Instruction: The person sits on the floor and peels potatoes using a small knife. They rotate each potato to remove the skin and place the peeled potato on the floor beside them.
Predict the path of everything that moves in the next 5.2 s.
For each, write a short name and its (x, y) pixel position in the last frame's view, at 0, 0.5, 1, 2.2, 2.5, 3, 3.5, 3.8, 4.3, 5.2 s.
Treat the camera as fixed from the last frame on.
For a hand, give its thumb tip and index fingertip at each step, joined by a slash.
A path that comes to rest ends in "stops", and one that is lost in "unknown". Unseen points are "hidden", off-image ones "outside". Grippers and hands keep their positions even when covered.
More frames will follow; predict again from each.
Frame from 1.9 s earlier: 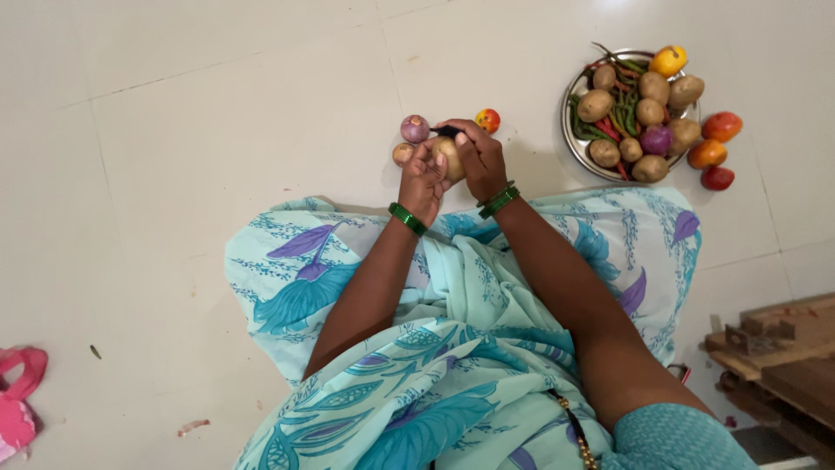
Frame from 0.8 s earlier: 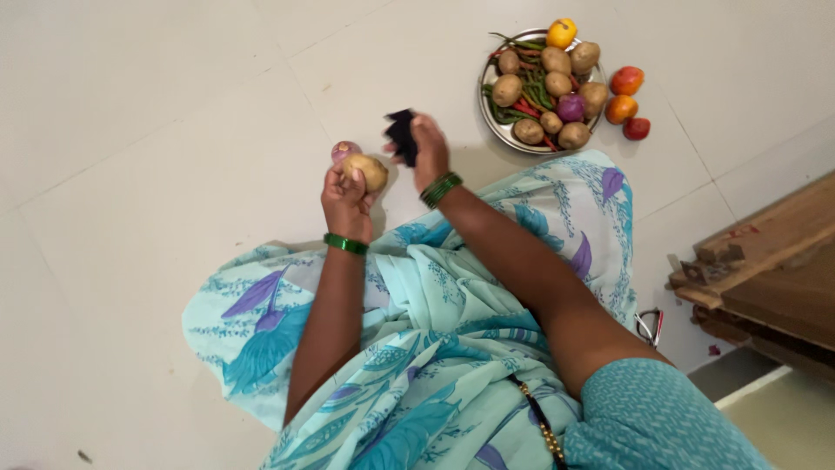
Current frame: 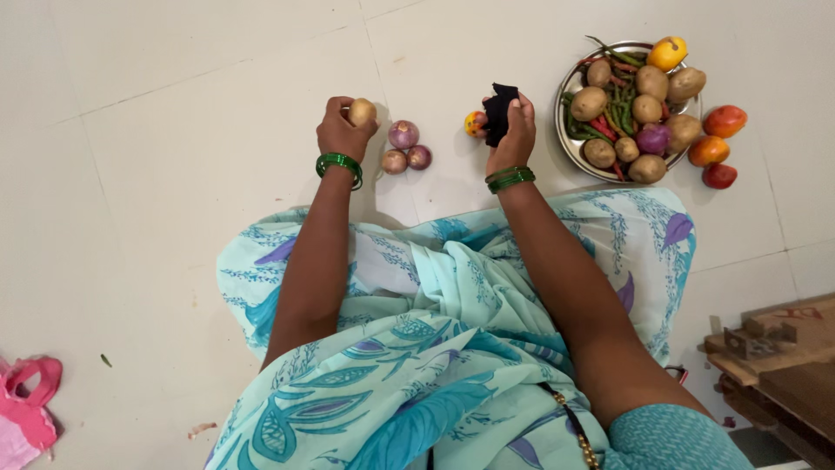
oval light-brown potato: (361, 114) (372, 106) (433, 112) (459, 66) (465, 76) stops
rounded brown potato: (588, 103) (588, 103) (588, 103) (588, 103) (588, 103) (588, 103) (588, 103) (575, 107) (559, 90) (392, 146)
small black cloth: (500, 114) (465, 127) (444, 137) (480, 85) (482, 114) (507, 103) (533, 92) (545, 94) (567, 98) (397, 133)
left hand: (377, 123)/(352, 106) (386, 109)/(362, 99) (432, 145)/(413, 109) (425, 180)/(416, 151) (424, 178)/(416, 151) (422, 178)/(413, 152) (420, 175)/(413, 155) (418, 170)/(413, 153) (416, 151)/(402, 127) (413, 161)/(401, 132)
right hand: (517, 100)/(509, 90) (450, 123)/(461, 116) (427, 133)/(444, 88) (470, 89)/(478, 62) (467, 130)/(478, 98) (476, 146)/(474, 126) (524, 92)/(532, 77) (565, 113)/(595, 92) (546, 92)/(568, 73) (411, 154)/(400, 137)

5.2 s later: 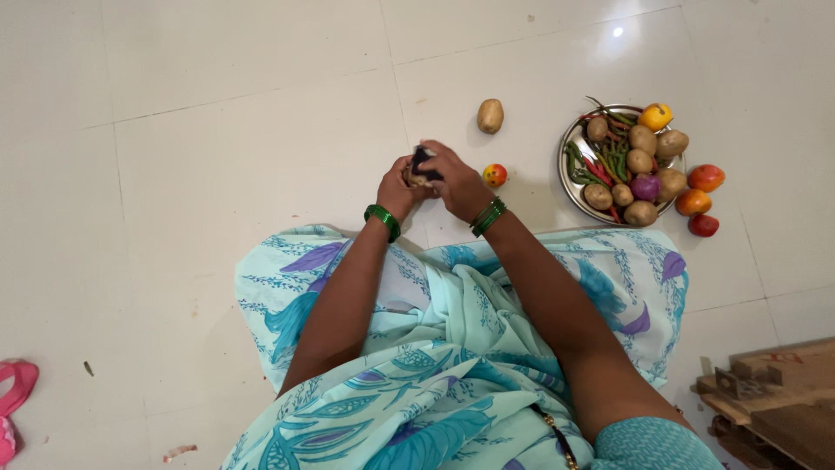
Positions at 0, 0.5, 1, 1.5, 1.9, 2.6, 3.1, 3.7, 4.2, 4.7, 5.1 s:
rounded brown potato: (416, 175) (423, 179) (429, 177) (428, 179) (428, 179) (422, 172) (432, 181) (422, 175) (435, 176) (432, 179) (424, 176)
small black cloth: (424, 163) (419, 170) (455, 152) (425, 166) (422, 169) (423, 172) (439, 164) (429, 173) (452, 172) (442, 167) (421, 176)
left hand: (435, 191)/(426, 162) (443, 197)/(430, 165) (448, 193)/(430, 162) (446, 193)/(429, 161) (447, 191)/(425, 161) (441, 187)/(425, 158) (450, 197)/(428, 156) (444, 191)/(422, 159) (451, 197)/(434, 159) (447, 196)/(429, 157) (442, 193)/(427, 159)
right hand: (435, 184)/(427, 167) (440, 181)/(423, 169) (471, 151)/(454, 143) (436, 174)/(428, 162) (437, 174)/(426, 159) (435, 187)/(420, 178) (453, 172)/(446, 159) (448, 185)/(432, 170) (456, 181)/(448, 160) (459, 176)/(448, 154) (442, 185)/(423, 173)

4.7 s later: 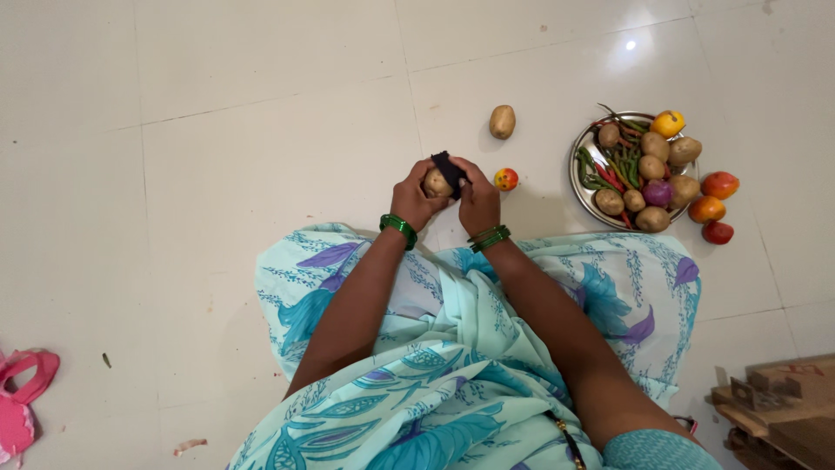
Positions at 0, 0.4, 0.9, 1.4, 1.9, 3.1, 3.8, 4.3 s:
small black cloth: (449, 171) (427, 180) (449, 168) (434, 171) (428, 169) (436, 170) stops
left hand: (453, 200)/(436, 161) (448, 197)/(434, 163) (454, 195)/(427, 165) (452, 197)/(429, 171) (446, 190)/(416, 155) (446, 186)/(434, 167) stops
right hand: (466, 180)/(454, 158) (448, 189)/(429, 177) (465, 177)/(448, 158) (451, 184)/(434, 171) (446, 183)/(430, 172) (453, 178)/(440, 160) (460, 175)/(440, 163) (452, 182)/(436, 170)

